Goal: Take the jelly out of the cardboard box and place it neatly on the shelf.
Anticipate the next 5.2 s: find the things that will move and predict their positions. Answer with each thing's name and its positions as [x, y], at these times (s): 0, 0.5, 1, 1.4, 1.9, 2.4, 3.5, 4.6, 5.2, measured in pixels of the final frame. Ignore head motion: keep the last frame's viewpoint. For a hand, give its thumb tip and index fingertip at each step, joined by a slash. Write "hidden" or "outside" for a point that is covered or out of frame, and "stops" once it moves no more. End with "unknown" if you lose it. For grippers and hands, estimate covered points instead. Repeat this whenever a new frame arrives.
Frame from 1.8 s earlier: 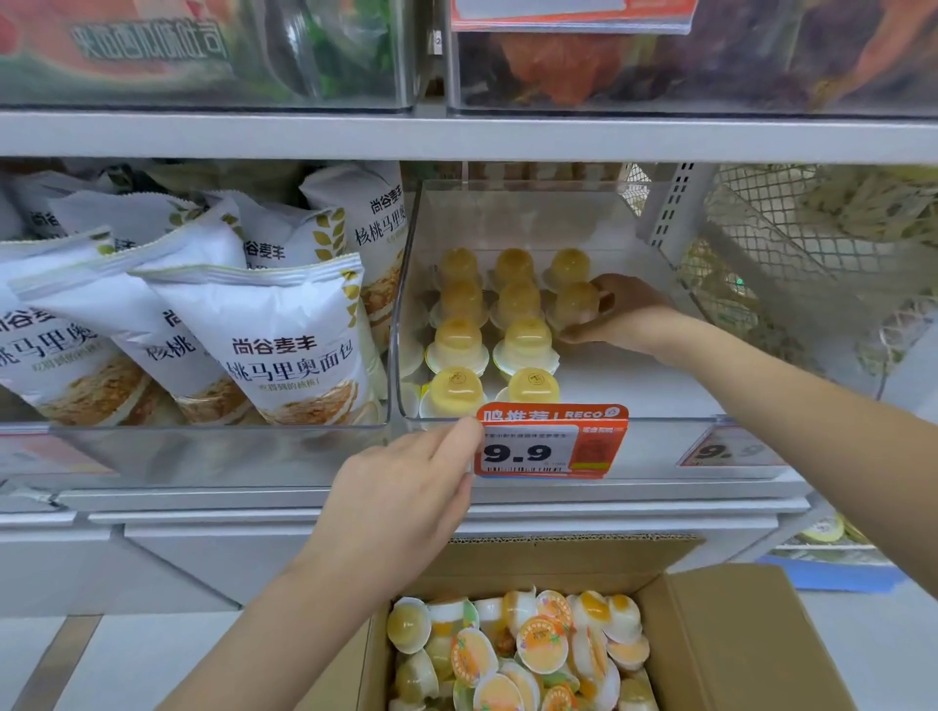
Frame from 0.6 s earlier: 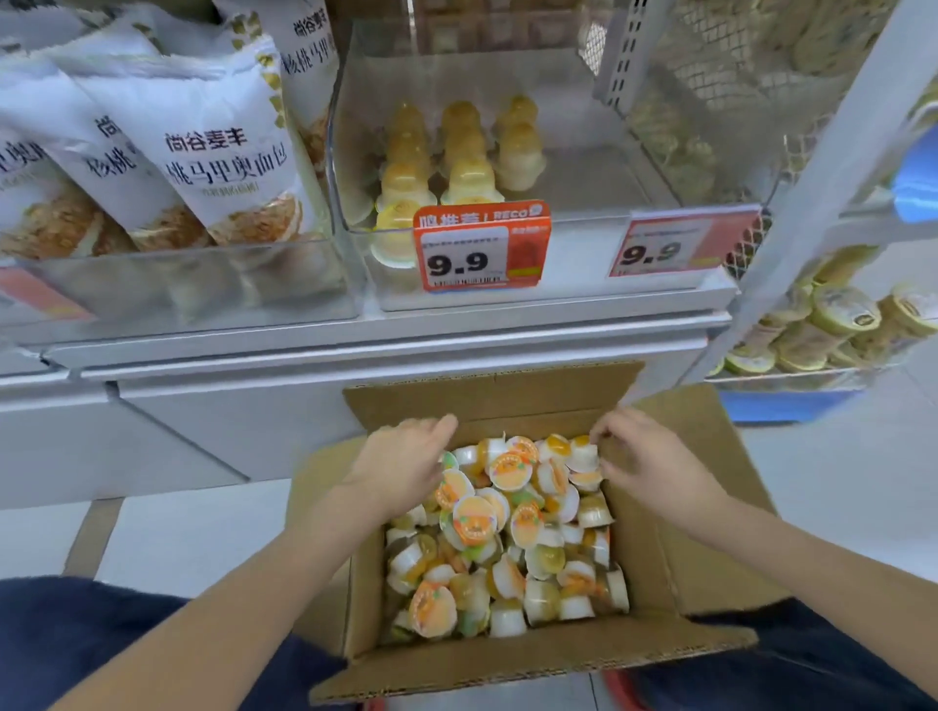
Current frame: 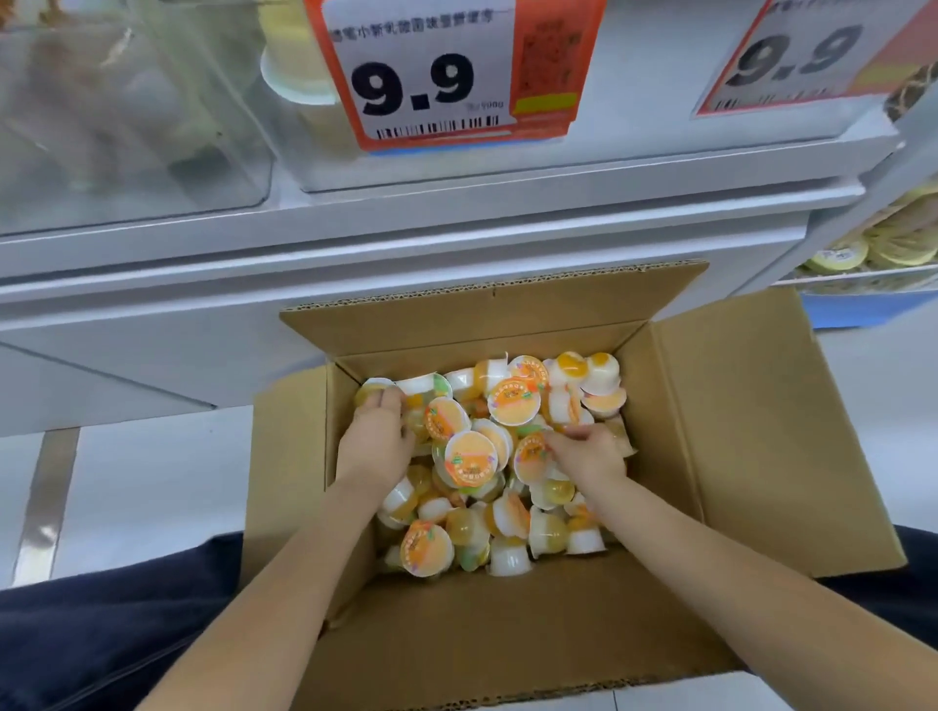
yellow jelly cup with green lid: hidden hidden [518, 438] [529, 440] [531, 440] [543, 422] [594, 230] outside outside
yellow jelly cup with green lid: [424, 388] [424, 388] [429, 390] [431, 392] [435, 391] [443, 399] [500, 310] outside hidden
left hand: [405, 423]/[399, 396] [432, 389]/[403, 384] [446, 400]/[429, 399] [437, 401]/[424, 392] [453, 404]/[421, 387] [459, 425]/[436, 369] [571, 245]/[613, 222] [383, 167]/[408, 153] [389, 177]/[416, 141]
right hand: [539, 430]/[557, 432] [524, 406]/[562, 433] [512, 421]/[520, 439] [526, 426]/[517, 441] [533, 426]/[519, 441] [550, 407]/[532, 427] [571, 324]/[494, 118] [560, 4]/outside [546, 9]/outside

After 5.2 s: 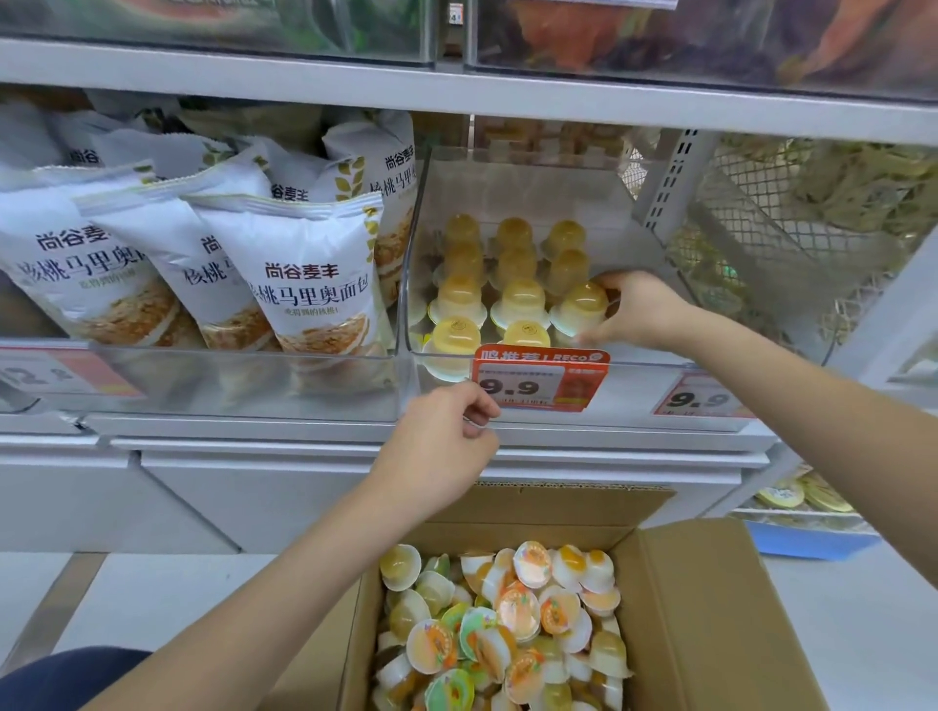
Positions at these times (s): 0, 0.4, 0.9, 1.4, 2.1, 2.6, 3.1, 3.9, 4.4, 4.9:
yellow jelly cup with green lid: [476, 629] [476, 629] [476, 629] [473, 635] [490, 600] [603, 486] [601, 526] [635, 492] [617, 308] [601, 356]
yellow jelly cup with green lid: [450, 692] [450, 692] [450, 692] [460, 695] [441, 597] [540, 545] [560, 541] [574, 499] hidden hidden
left hand: [484, 426]/[501, 409] [473, 462]/[490, 443] [415, 661]/[427, 642] [459, 702]/[468, 659] [470, 614]/[464, 584] [581, 602]/[578, 507] [645, 636]/[624, 554] [621, 552]/[602, 490] [489, 413]/[487, 407] [486, 433]/[486, 403]
right hand: [570, 343]/[577, 303] [619, 314]/[625, 273] [588, 671]/[576, 645] [481, 629]/[469, 602] [471, 598]/[478, 571] [618, 495]/[623, 460] [595, 608]/[554, 460] [604, 553]/[596, 437] [623, 353]/[569, 302] [602, 402]/[548, 351]

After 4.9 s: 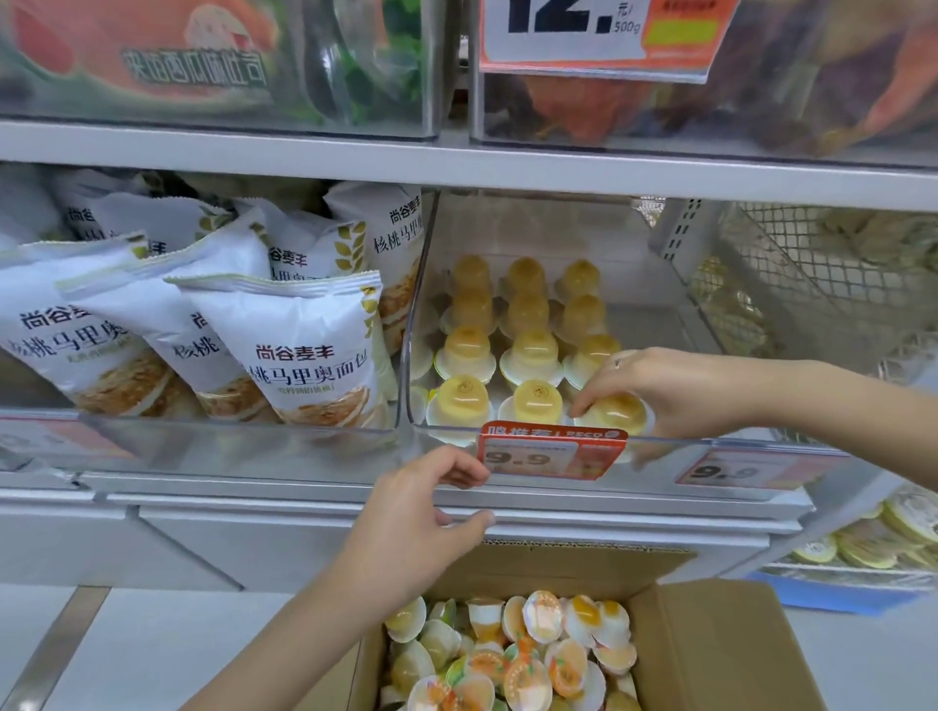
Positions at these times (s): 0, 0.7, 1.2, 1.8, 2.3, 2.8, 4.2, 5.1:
white and orange jelly cup: hidden hidden hidden [556, 661] [575, 674] [685, 604] [832, 501] [638, 288]
white and orange jelly cup: hidden hidden outside [474, 694] [487, 670] [587, 663] [741, 492] [626, 317]
left hand: [493, 507]/[493, 475] [493, 530]/[489, 481] [464, 656]/[481, 617] outside/[463, 668] [498, 699]/[482, 655] [590, 646]/[605, 627] [611, 573]/[595, 518] [503, 502]/[522, 480]
right hand: [618, 469]/[560, 408] [632, 436]/[562, 367] outside/[568, 660] [562, 700]/[543, 635] [553, 678]/[590, 662] [641, 610]/[660, 540] [730, 508]/[733, 412] [611, 317]/[644, 277]

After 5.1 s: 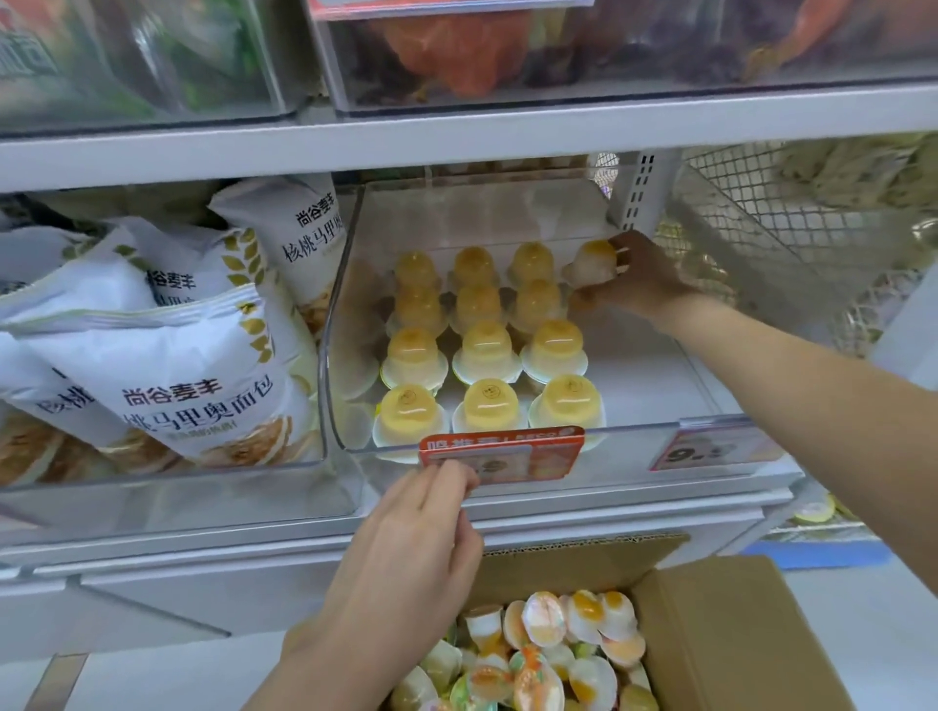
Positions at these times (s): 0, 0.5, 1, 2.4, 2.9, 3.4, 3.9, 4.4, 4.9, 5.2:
white and orange jelly cup: [536, 686] [536, 686] [536, 686] [535, 683] [546, 672] [612, 623] [612, 630] [647, 650] [667, 282] [610, 300]
white and orange jelly cup: hidden hidden hidden [495, 666] [493, 665] [538, 625] [535, 622] [563, 634] [633, 312] [588, 322]
left hand: [462, 521]/[478, 495] [462, 527]/[481, 492] [470, 537]/[485, 499] [492, 705]/[502, 647] [514, 680]/[498, 648] [572, 674]/[576, 572] [593, 658]/[595, 596] [583, 604]/[600, 587] [502, 490]/[493, 491] [494, 454]/[435, 517]
right hand: [569, 298]/[600, 251] [572, 294]/[591, 249] [577, 296]/[618, 231] [553, 703]/[524, 636] [545, 709]/[542, 644] [585, 667]/[565, 552] [570, 705]/[549, 534] outside/[576, 566] [620, 332]/[646, 290] [592, 351]/[602, 316]

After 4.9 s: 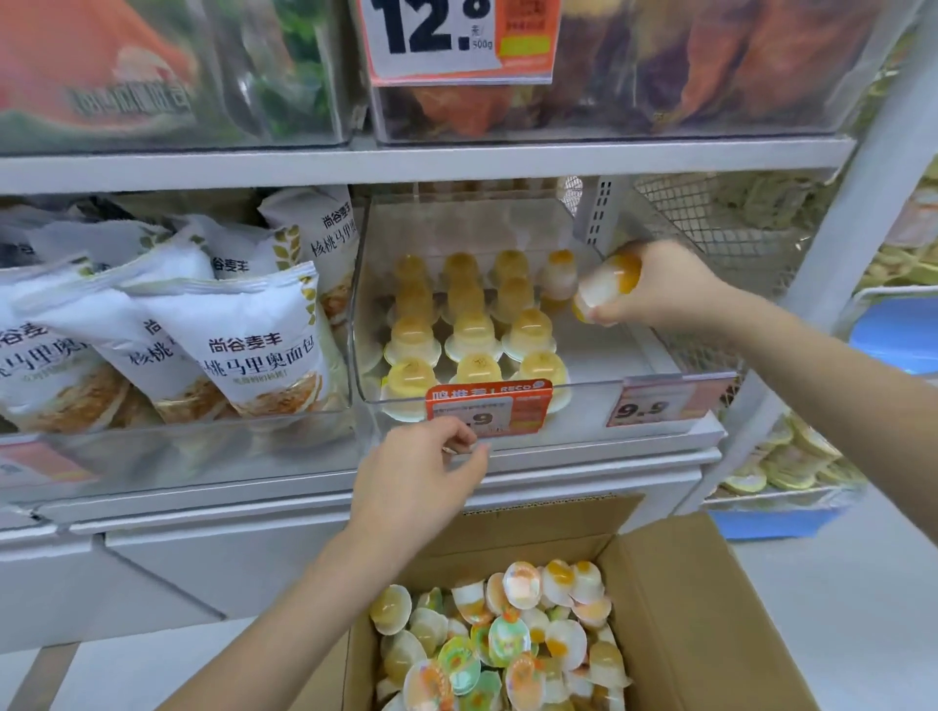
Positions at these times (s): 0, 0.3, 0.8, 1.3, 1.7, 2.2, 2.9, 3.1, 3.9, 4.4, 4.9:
white and orange jelly cup: [616, 277] [573, 295] stops
white and orange jelly cup: [591, 302] [557, 315] hidden hidden hidden hidden hidden hidden hidden hidden hidden
white and orange jelly cup: [523, 683] [523, 683] [523, 683] [523, 683] [523, 683] [523, 683] [522, 673] [524, 642] [545, 474] [566, 486] [560, 505]
white and orange jelly cup: [427, 686] [427, 686] [427, 686] [427, 686] [427, 686] [427, 686] [445, 689] [471, 648] [492, 496] [518, 501] [517, 523]
left hand: [489, 434]/[482, 439] [483, 407]/[436, 458] [476, 417]/[438, 461] [475, 418]/[435, 460] [474, 437]/[449, 464] [428, 641]/[439, 622] outside/[436, 647] [484, 694]/[470, 634] [546, 531]/[529, 461] [568, 535]/[536, 432] [552, 549]/[520, 450]
right hand: [580, 317]/[601, 285] [561, 338]/[568, 310] [556, 330]/[566, 286] [550, 332]/[568, 291] [602, 311]/[604, 268] [574, 672]/[546, 633] [510, 693]/[524, 642] [512, 618]/[522, 639] [528, 505]/[521, 442] [549, 513]/[523, 447] [528, 526]/[514, 485]

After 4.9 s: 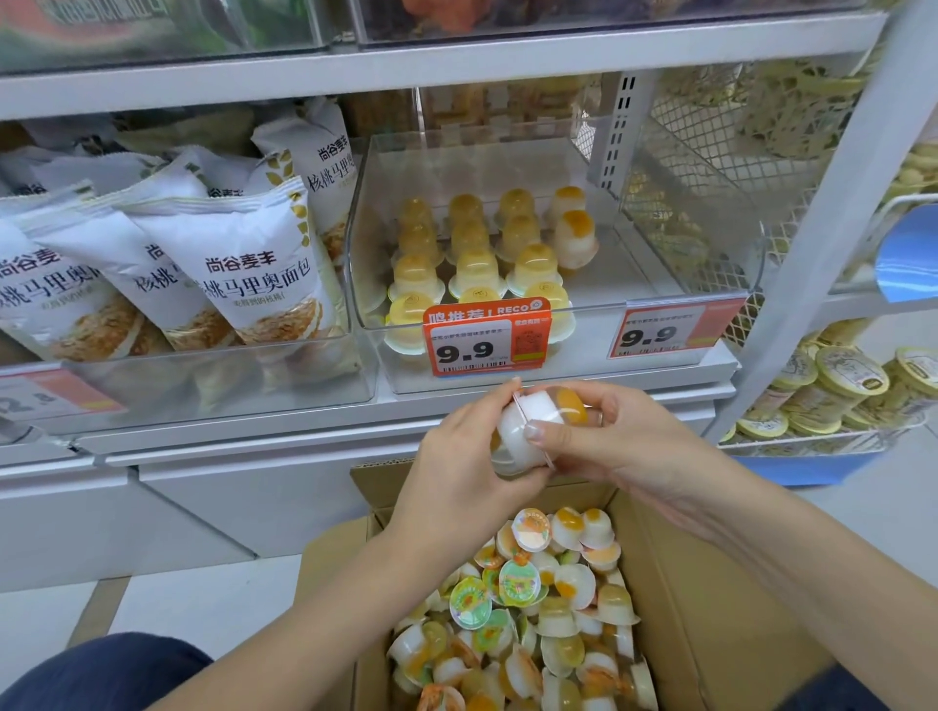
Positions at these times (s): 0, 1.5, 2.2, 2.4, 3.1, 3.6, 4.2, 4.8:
white and orange jelly cup: [554, 416] [590, 267] stops
white and orange jelly cup: [514, 441] [580, 296] hidden hidden hidden hidden hidden hidden
white and orange jelly cup: [531, 529] [531, 529] [531, 529] [531, 529] [525, 522] [548, 597] [570, 608] [568, 475]
white and orange jelly cup: outside outside outside outside outside outside [460, 699] [516, 473]
left hand: [550, 467]/[519, 374] [505, 391]/[481, 346] [450, 556]/[447, 519] [420, 601]/[429, 562] [424, 594]/[410, 563] outside/[456, 684] outside/[463, 675] [535, 493]/[537, 457]
right hand: [521, 435]/[511, 405] [572, 300]/[582, 265] [588, 500]/[559, 482] [602, 562]/[581, 537] [512, 538]/[540, 517] [550, 632]/[534, 572] [565, 651]/[545, 583] [524, 544]/[534, 426]

